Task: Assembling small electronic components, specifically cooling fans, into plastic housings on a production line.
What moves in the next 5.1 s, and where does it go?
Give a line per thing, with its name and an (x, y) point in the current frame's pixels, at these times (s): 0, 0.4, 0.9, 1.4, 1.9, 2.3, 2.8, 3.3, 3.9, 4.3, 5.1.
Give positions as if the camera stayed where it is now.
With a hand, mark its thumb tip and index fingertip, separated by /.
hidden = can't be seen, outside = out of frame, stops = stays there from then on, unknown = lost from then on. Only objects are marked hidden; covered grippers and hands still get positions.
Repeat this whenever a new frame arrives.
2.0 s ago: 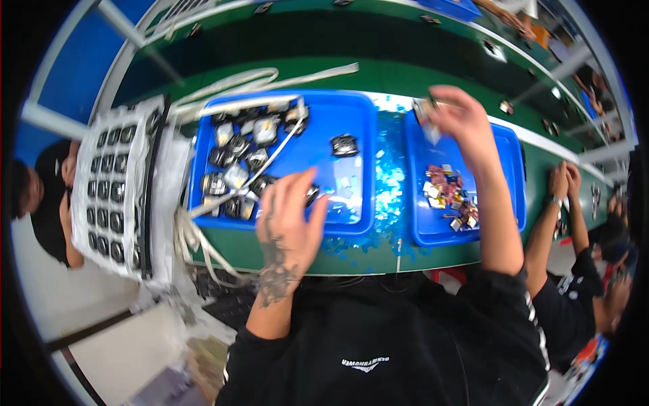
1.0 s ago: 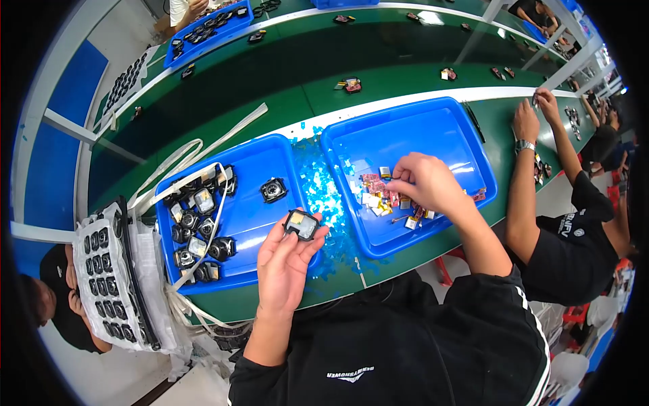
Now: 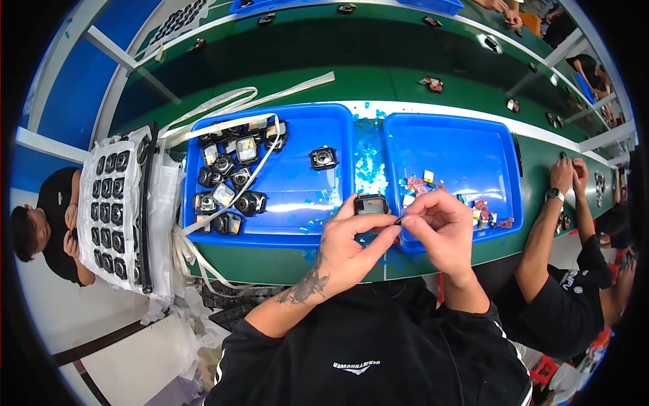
black plastic housing: (371, 206) (343, 201) (347, 203) (342, 201) (350, 199) (350, 204) (353, 213) (361, 215) (344, 205) (340, 225) (342, 223)
red circuit board with battery: (399, 223) (370, 233) (373, 224) (362, 220) (362, 216) hidden hidden hidden (355, 229) (351, 249) (336, 224)
left hand: (394, 231)/(393, 218) (377, 218)/(379, 208) (378, 223)/(379, 211) (368, 219)/(375, 211) (364, 215)/(353, 168) (363, 222)/(361, 180) (367, 230)/(367, 186) (358, 232)/(363, 196) (353, 224)/(363, 207) (352, 251)/(356, 232) (355, 240)/(346, 196)
right hand: (403, 220)/(409, 214) (392, 224)/(400, 221) (388, 208)/(392, 203) (392, 211)/(385, 193) (378, 217)/(377, 207) (375, 214)/(373, 206) (369, 218)/(378, 215) (362, 222)/(388, 209) (372, 229)/(371, 219) (371, 236)/(371, 236) (366, 230)/(374, 208)

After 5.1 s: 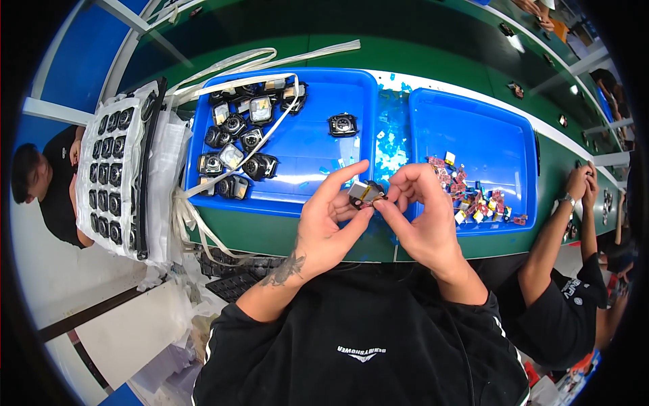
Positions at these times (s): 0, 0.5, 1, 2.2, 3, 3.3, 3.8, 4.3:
black plastic housing: (368, 193) (427, 67) (475, 60) stops
red circuit board with battery: (361, 193) (417, 72) (465, 56) stops
black plastic housing: (260, 166) (260, 166) (248, 155) (398, 188) (375, 181) (376, 182) (378, 186) (387, 170)
red circuit board with battery: hidden hidden hidden (392, 210) (377, 202) (378, 204) (392, 202) (390, 189)
left hand: (369, 215)/(365, 167) (277, 170)/(275, 151) (236, 158)/(239, 151) (400, 221)/(401, 208) (383, 206)/(386, 199) (389, 206)/(391, 196) (386, 212)/(396, 205) (378, 194)/(376, 148)
right hand: (382, 205)/(393, 183) (424, 77)/(424, 52) (474, 63)/(472, 54) (414, 203)/(416, 195) (394, 195)/(403, 190) (396, 193)/(404, 188) (399, 202)/(391, 188) (396, 191)/(394, 179)

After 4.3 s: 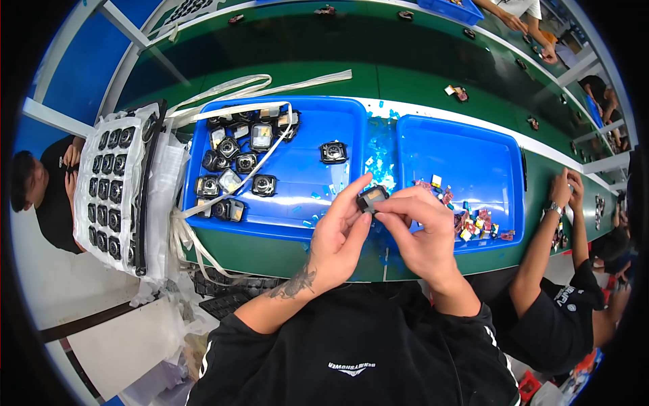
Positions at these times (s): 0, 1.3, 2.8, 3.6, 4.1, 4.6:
black plastic housing: (373, 198) (369, 195) (386, 219) (424, 87) (464, 98) (464, 98)
red circuit board with battery: (378, 213) (369, 222) (389, 232) (418, 90) (459, 96) (459, 96)
black plastic housing: (333, 152) (333, 152) (333, 152) (340, 158) (323, 162) (354, 189)
left hand: (367, 218)/(365, 175) (367, 215)/(373, 184) (376, 232)/(381, 194) (331, 170)/(336, 150) (324, 162)/(333, 140) (353, 191)/(356, 165)
right hand: (384, 215)/(382, 204) (388, 228)/(393, 218) (384, 223)/(402, 207) (414, 91)/(421, 75) (459, 164)/(458, 160) (462, 208)/(467, 202)

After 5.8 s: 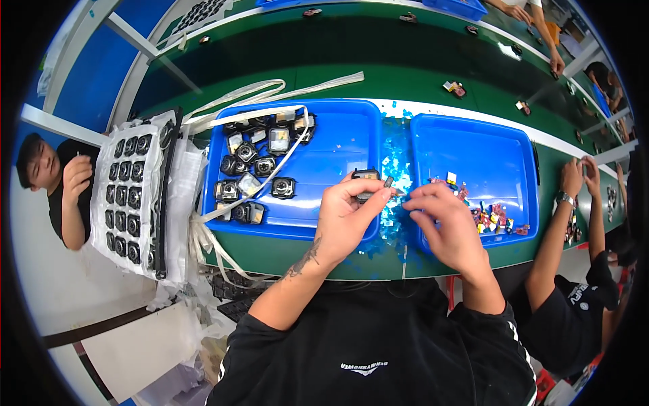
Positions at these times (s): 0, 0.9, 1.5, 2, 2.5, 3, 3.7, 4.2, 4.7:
black plastic housing: (365, 178) (390, 192) (393, 197) (390, 189) (383, 206) (379, 209) (367, 219) (429, 89) (470, 87)
red circuit board with battery: (383, 188) (390, 216) (399, 221) (399, 212) (400, 224) (394, 218) (370, 230) (428, 94) (473, 92)
black plastic housing: (283, 188) (283, 188) (283, 188) (283, 188) (283, 188) (283, 188) (283, 188) (280, 183) (320, 196)
left hand: (388, 196)/(390, 192) (388, 210)/(390, 167) (380, 214)/(386, 174) (378, 208)/(382, 180) (382, 226)/(389, 211) (384, 225)/(389, 213) (384, 226)/(380, 187) (284, 192)/(282, 169) (305, 184)/(314, 167)
right hand: (417, 209)/(414, 200) (399, 203)/(399, 195) (389, 203)/(395, 199) (400, 221)/(408, 204) (404, 220)/(405, 217) (400, 227)/(404, 208) (392, 216)/(401, 185) (420, 92)/(431, 79) (479, 203)/(482, 198)

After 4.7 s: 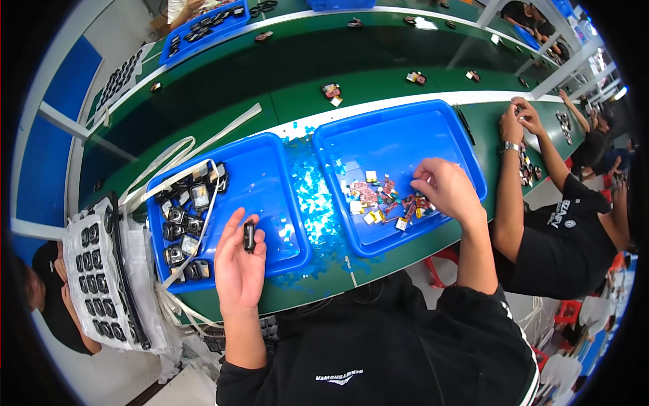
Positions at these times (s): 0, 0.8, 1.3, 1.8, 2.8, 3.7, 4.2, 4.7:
black plastic housing: (249, 236) (322, 201) (354, 190) (323, 188) (305, 220) (287, 218) (281, 227) (297, 224)
red circuit board with battery: (418, 195) (407, 177) (373, 202) (359, 203) (335, 228) (320, 232) (333, 242) (310, 235)
left hand: (235, 229)/(241, 209) (327, 208)/(321, 179) (376, 212)/(374, 199) (350, 194)/(357, 192) (337, 238)/(332, 228) (309, 232)/(316, 223) (283, 223)/(277, 205) (297, 233)/(293, 210)
right hand: (415, 189)/(417, 182) (420, 171)/(424, 170) (385, 195)/(388, 179) (372, 204)/(373, 188) (340, 224)/(342, 219) (323, 228)/(319, 219) (340, 237)/(338, 230) (321, 233)/(317, 223)

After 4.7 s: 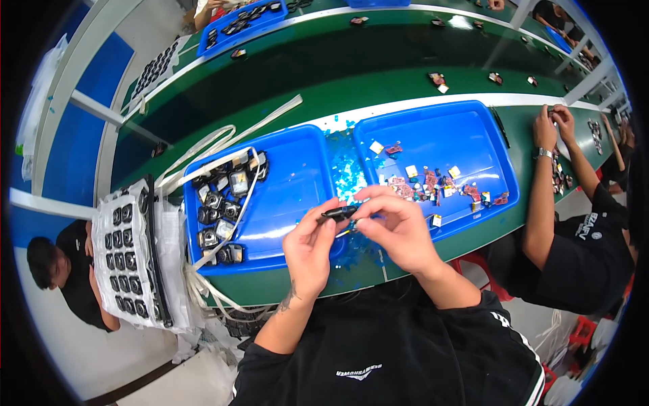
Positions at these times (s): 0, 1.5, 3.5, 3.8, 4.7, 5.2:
black plastic housing: (338, 213) (356, 223) (345, 227) (339, 216) (378, 74) (378, 74)
red circuit board with battery: (348, 225) hidden (349, 244) (345, 232) (374, 70) (374, 70)
black plastic housing: hidden hidden hidden hidden (222, 189) (278, 191)
left hand: (336, 223)/(333, 200) (351, 238)/(352, 207) (353, 238)/(347, 206) (349, 233)/(337, 197) (219, 188)/(210, 188) (281, 199)/(270, 172)
right hand: (359, 225)/(356, 214) (365, 233)/(381, 227) (365, 229)/(370, 203) (362, 212)/(360, 181) (405, 144)/(400, 135) (399, 161)/(399, 151)

